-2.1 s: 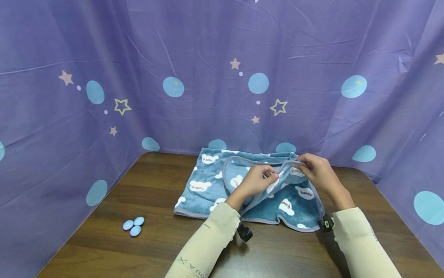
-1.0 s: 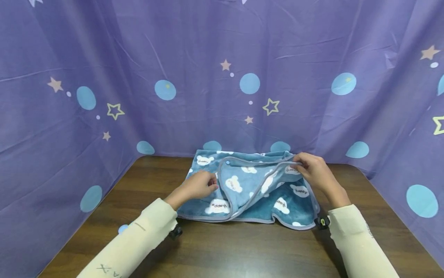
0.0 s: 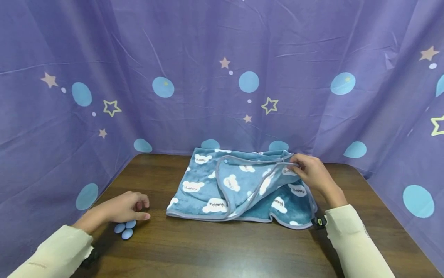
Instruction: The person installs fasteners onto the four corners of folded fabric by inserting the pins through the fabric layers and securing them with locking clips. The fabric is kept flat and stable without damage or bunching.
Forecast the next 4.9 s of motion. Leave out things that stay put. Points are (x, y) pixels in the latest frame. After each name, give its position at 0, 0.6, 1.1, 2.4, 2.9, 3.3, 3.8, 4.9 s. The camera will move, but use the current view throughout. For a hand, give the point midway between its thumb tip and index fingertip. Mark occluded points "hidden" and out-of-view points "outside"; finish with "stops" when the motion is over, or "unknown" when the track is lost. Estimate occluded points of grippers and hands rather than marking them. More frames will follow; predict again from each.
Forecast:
light blue round locking clip: (130, 224) (130, 224) (133, 220) (168, 176) (198, 167) (222, 163) (252, 162) (273, 161)
left hand: (145, 213) (135, 218) (133, 219) (166, 176) (195, 167) (219, 162) (248, 161) (268, 159)
right hand: (285, 168) (284, 167) (285, 168) (284, 168) (284, 167) (281, 165) (279, 167) (273, 171)

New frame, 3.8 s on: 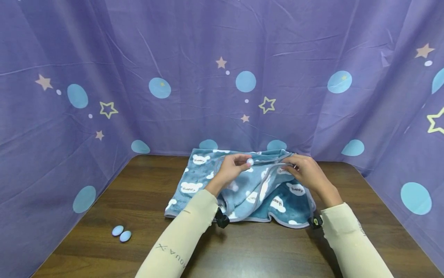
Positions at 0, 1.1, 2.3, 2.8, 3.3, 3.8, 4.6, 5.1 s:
light blue round locking clip: (250, 161) (271, 160) (270, 162) (272, 163) (278, 159) (277, 163) hidden hidden
small blue-headed fastener pin: hidden hidden hidden hidden hidden hidden (254, 150) (232, 147)
left hand: (247, 161) (266, 159) (266, 162) (267, 163) (267, 166) (268, 173) (244, 156) (225, 153)
right hand: (277, 167) (271, 170) (271, 170) (272, 169) (277, 166) (276, 169) (295, 173) (314, 184)

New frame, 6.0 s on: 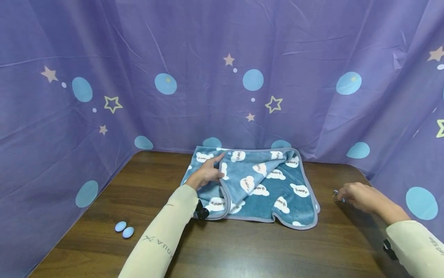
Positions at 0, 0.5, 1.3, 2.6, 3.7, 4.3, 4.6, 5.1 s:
small blue-headed fastener pin: (343, 200) (343, 200) (341, 204) (324, 197) (315, 194) (313, 182) (308, 180) (302, 177)
left hand: (220, 165) (219, 168) (220, 164) (273, 192) (282, 217) (286, 189) (279, 181) (274, 168)
right hand: (338, 201) (339, 202) (337, 208) (320, 200) (311, 197) (309, 184) (305, 182) (298, 180)

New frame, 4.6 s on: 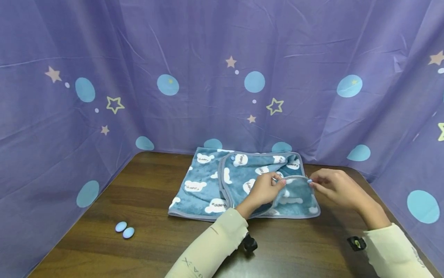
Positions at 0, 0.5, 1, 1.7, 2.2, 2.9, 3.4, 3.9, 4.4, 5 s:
small blue-headed fastener pin: (309, 181) (303, 179) (295, 175) (292, 167) (291, 165) hidden hidden hidden hidden hidden
left hand: (280, 182) (275, 169) (274, 166) (276, 168) (277, 170) (278, 171) (278, 171) (278, 173) (253, 178) (211, 189)
right hand: (306, 184) (299, 181) (291, 178) (287, 170) (287, 168) (288, 166) stops

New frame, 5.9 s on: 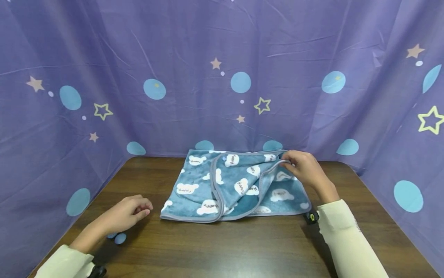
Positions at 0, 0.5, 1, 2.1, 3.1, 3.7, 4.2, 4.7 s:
light blue round locking clip: (111, 235) (111, 235) hidden (119, 215) (137, 186) (157, 172) (187, 162) (208, 161)
left hand: (147, 211) (125, 218) (121, 226) (119, 216) (135, 187) (153, 171) (183, 163) (205, 161)

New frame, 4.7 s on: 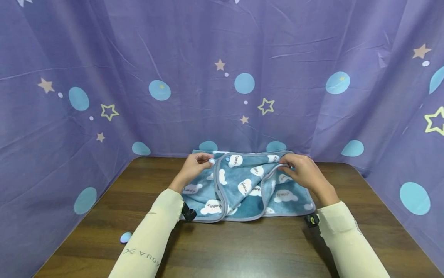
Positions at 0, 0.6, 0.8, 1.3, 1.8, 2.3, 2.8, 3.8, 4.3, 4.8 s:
light blue round locking clip: (212, 161) (234, 163) (241, 163) (255, 164) (262, 162) (266, 161) (266, 161) (268, 165) (268, 166) hidden
left hand: (209, 161) (231, 163) (238, 163) (252, 164) (259, 161) (263, 160) (263, 161) (264, 166) (264, 166) (266, 170)

